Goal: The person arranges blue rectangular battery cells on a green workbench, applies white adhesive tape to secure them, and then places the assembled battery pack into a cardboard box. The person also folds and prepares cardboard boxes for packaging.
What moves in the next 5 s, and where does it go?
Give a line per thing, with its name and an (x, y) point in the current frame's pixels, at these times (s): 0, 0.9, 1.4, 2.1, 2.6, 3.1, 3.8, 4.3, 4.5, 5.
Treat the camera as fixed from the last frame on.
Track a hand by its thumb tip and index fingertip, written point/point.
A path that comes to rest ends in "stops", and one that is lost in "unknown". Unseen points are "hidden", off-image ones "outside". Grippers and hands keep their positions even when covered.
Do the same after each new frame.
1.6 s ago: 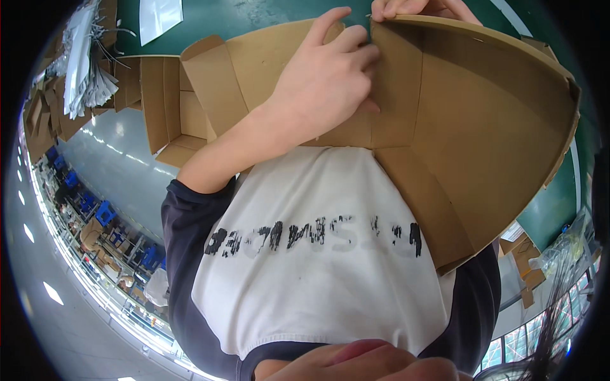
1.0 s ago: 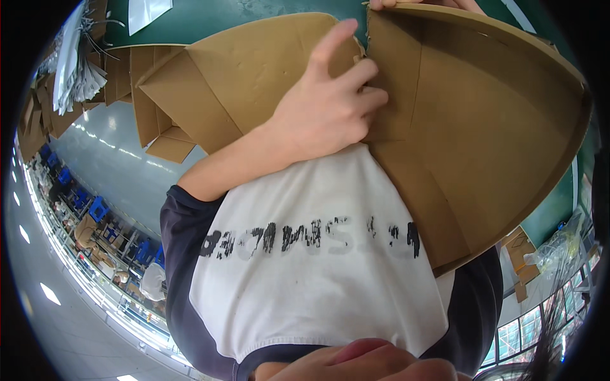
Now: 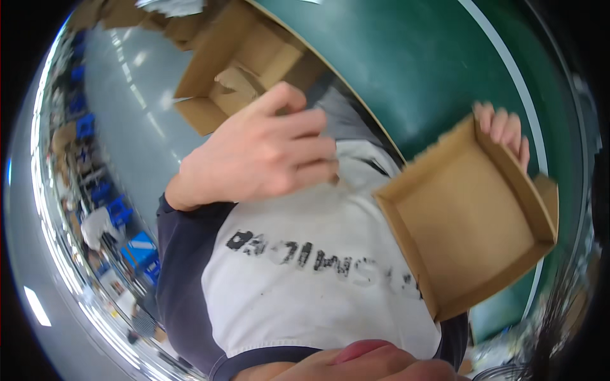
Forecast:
open cardboard tray box: (464, 219) (476, 160) (495, 204) (529, 195) (530, 290) stops
cardboard lid panel: (240, 86) (130, 44) hidden hidden hidden hidden hidden hidden hidden hidden
open cardboard tray box: hidden hidden hidden hidden hidden hidden hidden hidden (561, 82) (512, 236)
left hand: (310, 169)/(330, 159) (123, 66)/(132, 58) (194, 70)/(198, 65) (320, 50)/(330, 48) (421, 121)/(435, 122) (420, 128)/(428, 124) (422, 124)/(428, 121) (410, 86)/(418, 86) outside outside
right hand: (522, 144)/(508, 144) (537, 139)/(518, 138) (539, 211)/(532, 177) (506, 236)/(513, 244) (554, 239)/(560, 236) unknown

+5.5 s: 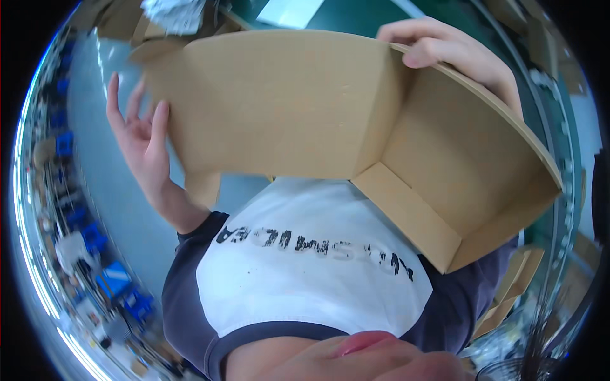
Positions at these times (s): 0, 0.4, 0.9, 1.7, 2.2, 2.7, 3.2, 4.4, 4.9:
open cardboard tray box: (457, 162) (384, 166) (394, 159) (395, 177) (399, 184) (395, 188) (395, 192) (399, 198) (400, 199)
cardboard lid panel: (267, 105) (279, 162) (284, 166) (299, 184) (261, 138) (302, 178) (269, 142) (277, 154) (296, 157)
left hand: (162, 103)/(129, 78) (333, 127)/(325, 106) (330, 146)/(321, 131) (304, 145)/(297, 142) (318, 169)/(315, 159) (331, 160)/(315, 141) (329, 177)/(319, 170) (328, 204)/(321, 188) (322, 213)/(322, 201)
right hand: (403, 55)/(386, 69) (325, 83)/(330, 93) (396, 74)/(394, 116) (383, 72)/(388, 104) (395, 79)/(400, 115) (395, 74)/(402, 113) (387, 74)/(393, 113) (388, 76)/(394, 113) (392, 78)/(401, 114)

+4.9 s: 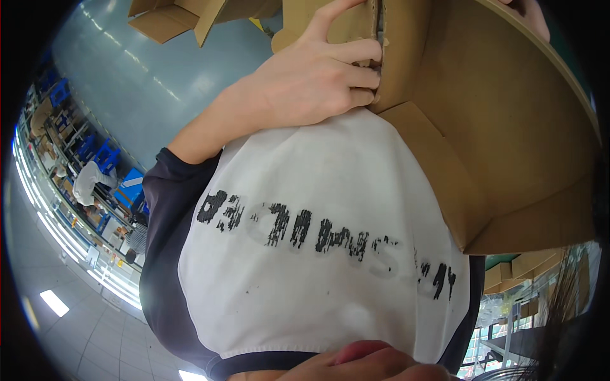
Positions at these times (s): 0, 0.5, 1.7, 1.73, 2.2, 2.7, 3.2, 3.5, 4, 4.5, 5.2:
open cardboard tray box: (491, 133) (488, 129) (550, 169) (551, 165) (558, 116) (557, 76) hidden hidden hidden hidden hidden
cardboard lid panel: (319, 21) (304, 21) outside outside hidden hidden hidden hidden hidden hidden hidden
left hand: (356, 109)/(358, 90) (356, 102)/(358, 88) (109, 43)/(110, 39) (110, 39)/(111, 36) unknown

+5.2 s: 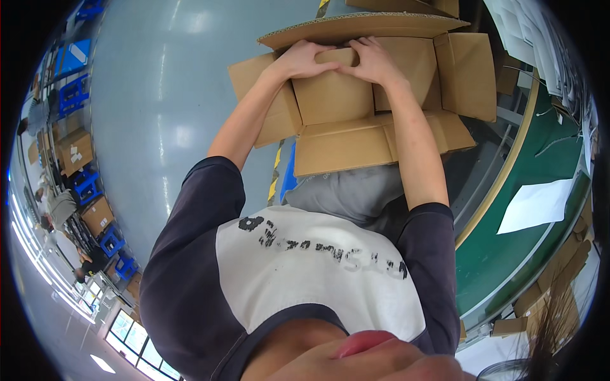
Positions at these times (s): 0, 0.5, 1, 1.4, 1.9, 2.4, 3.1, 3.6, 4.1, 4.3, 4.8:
open cardboard tray box: (462, 331) (462, 331) (462, 331) (462, 331) (462, 331) (462, 331) (462, 331) (462, 331) (423, 328) (390, 351) (392, 341)
large open cardboard carton: (367, 90) (367, 90) (367, 90) (367, 90) (362, 81) (380, 60) stops
lidded cardboard battery box: (334, 88) (333, 92) (331, 94) (321, 103) (317, 70) (328, 71) (348, 100) (464, 350) (469, 286) (456, 326) (456, 326)
left hand: (337, 68)/(332, 52) (336, 72)/(327, 48) (317, 100)/(319, 63) (283, 136)/(283, 129) (261, 84)/(270, 85) (257, 94)/(233, 79) (289, 85)/(316, 42) (503, 277)/(513, 242) (493, 250)/(513, 236) (486, 290)/(506, 299) (394, 332)/(398, 335)
right hand: (338, 67)/(349, 41) (340, 68)/(352, 43) (346, 101)/(348, 63) (344, 111)/(357, 76) (336, 87)/(362, 58) (351, 91)/(372, 62) (348, 118)/(401, 81) (452, 375)/(474, 354) (410, 326)/(410, 328) (376, 349)/(377, 352) (329, 354)/(332, 360)

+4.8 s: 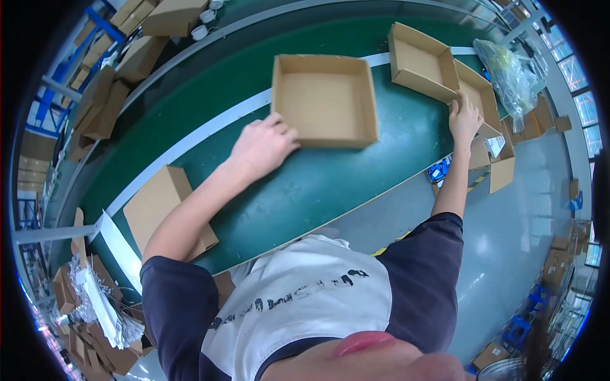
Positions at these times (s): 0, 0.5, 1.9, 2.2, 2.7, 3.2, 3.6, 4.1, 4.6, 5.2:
open cardboard tray box: (422, 62) (430, 72) (441, 94) (441, 94) (441, 94) (450, 86) (422, 62) (444, 76) (448, 80) (452, 74)
open cardboard tray box: (324, 101) (321, 70) (357, 116) (360, 115) (374, 107) (387, 106) (389, 110) (392, 109) (368, 101) (414, 101)
open cardboard tray box: (477, 95) (464, 51) (464, 51) (464, 51) (464, 51) (464, 51) (468, 54) (486, 80) stops
single blue battery cell: hidden hidden hidden (482, 85) (490, 107) (460, 117) (488, 80) (486, 97) (484, 114) (511, 98)
left hand: (293, 146)/(292, 137) (309, 115)/(305, 110) (307, 101)/(299, 89) (308, 104)/(301, 90) (340, 112)/(334, 95) (360, 146)/(354, 137) (358, 148)/(355, 140) (362, 148)/(357, 139) (344, 150)/(339, 144) (392, 151)/(409, 140)
right hand: (454, 103)/(458, 90) (438, 90)/(442, 73) (483, 83)/(485, 75) (476, 84)/(486, 82) (499, 107)/(493, 95) (447, 120)/(448, 108) (474, 72)/(481, 63) (463, 72)/(473, 64) (473, 110)/(479, 105) (499, 83)/(503, 89)

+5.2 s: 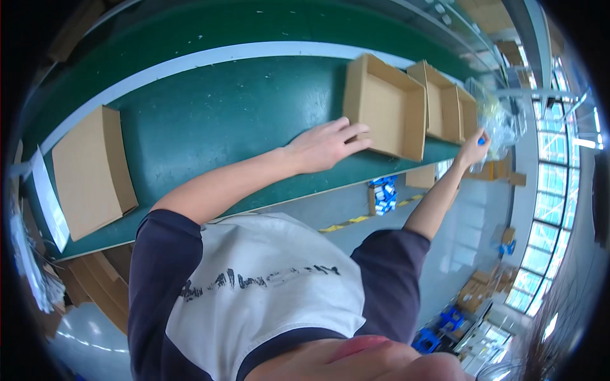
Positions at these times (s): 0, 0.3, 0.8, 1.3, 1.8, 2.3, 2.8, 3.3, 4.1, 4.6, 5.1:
lidded cardboard battery box: (93, 171) (93, 171) (111, 156) (121, 150) (116, 143) (147, 170) (156, 217) (137, 230) (150, 118) (86, 172) (43, 241)
single blue battery cell: (481, 141) (399, 107) (391, 105) stops
batch of blue wired batteries: hidden hidden hidden hidden (105, 146) (129, 156) (140, 191) (130, 212) hidden hidden (53, 249)
left hand: (343, 149)/(366, 144) (335, 173)/(354, 166) (69, 212)/(76, 205) (67, 178)/(81, 175) (151, 222)/(126, 190) (147, 226)/(137, 222) (135, 254)/(120, 249) (78, 232)/(80, 216) (106, 88)/(116, 78) unknown
right hand: (475, 124)/(476, 129) (419, 90)/(417, 81) (163, 128)/(157, 115) (115, 85)/(113, 84) (137, 81)/(130, 78) (181, 180)/(175, 167) (204, 241)/(189, 248) (172, 267)/(155, 267) (170, 59)/(176, 50) unknown

